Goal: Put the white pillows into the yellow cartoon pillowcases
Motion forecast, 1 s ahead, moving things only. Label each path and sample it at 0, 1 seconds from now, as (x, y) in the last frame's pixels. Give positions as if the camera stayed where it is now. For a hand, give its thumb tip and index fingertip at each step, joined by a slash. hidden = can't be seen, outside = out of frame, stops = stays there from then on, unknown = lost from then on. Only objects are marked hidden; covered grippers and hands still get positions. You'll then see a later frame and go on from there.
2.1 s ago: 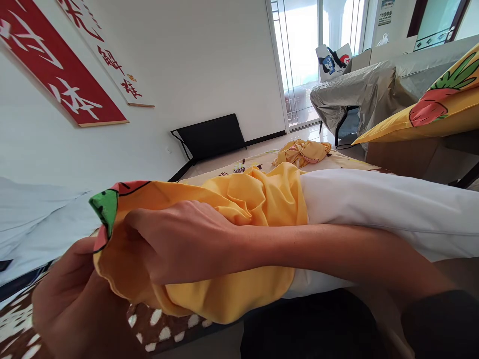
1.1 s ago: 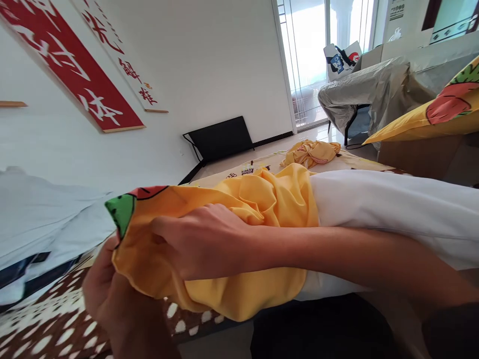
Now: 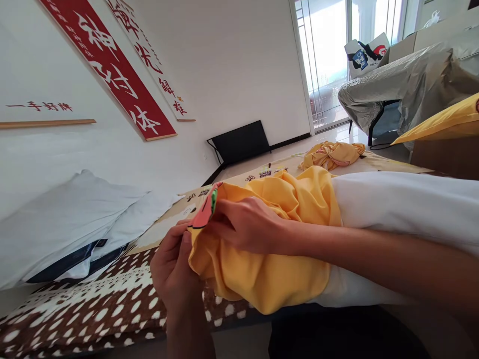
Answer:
left hand: (194, 236)/(193, 232) (199, 248)/(182, 237)
right hand: (207, 227)/(215, 225) (220, 224)/(218, 224)

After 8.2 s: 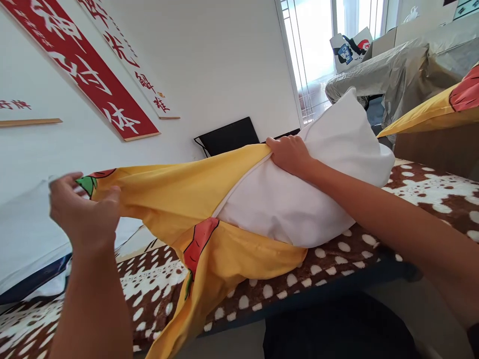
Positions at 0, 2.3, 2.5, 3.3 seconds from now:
yellow cartoon pillowcase: (198, 214) (223, 184) (228, 179) (236, 138)
white pillow: (311, 189) (317, 216) (319, 217) (301, 179)
right hand: (279, 150)/(272, 153) (264, 174)/(264, 169) (279, 172)/(276, 165) (254, 231)/(249, 230)

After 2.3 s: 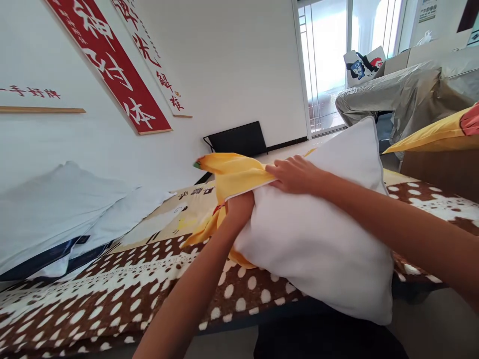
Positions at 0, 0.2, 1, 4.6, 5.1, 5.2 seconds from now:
yellow cartoon pillowcase: (234, 184) (239, 180) (250, 142) (269, 219) (262, 207) (249, 196)
white pillow: (322, 224) (324, 226) (308, 187) hidden (286, 239) (286, 239)
left hand: (257, 192)/(260, 179) (272, 225)/(277, 205) (281, 206)/(286, 202) unknown
right hand: (274, 179)/(274, 174) (288, 178)/(285, 171) (260, 233)/(255, 232) (354, 221)/(346, 231) (359, 201)/(349, 204) (354, 181)/(350, 186)

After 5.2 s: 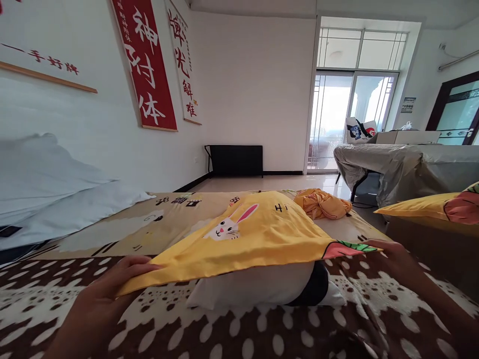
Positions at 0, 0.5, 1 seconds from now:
yellow cartoon pillowcase: (251, 239) (257, 201) (263, 213)
left hand: (149, 279)/(155, 273) (193, 177)/(191, 188) (231, 206)/(231, 212)
right hand: (364, 250)/(357, 252) (330, 186)/(326, 190) (297, 207)/(298, 214)

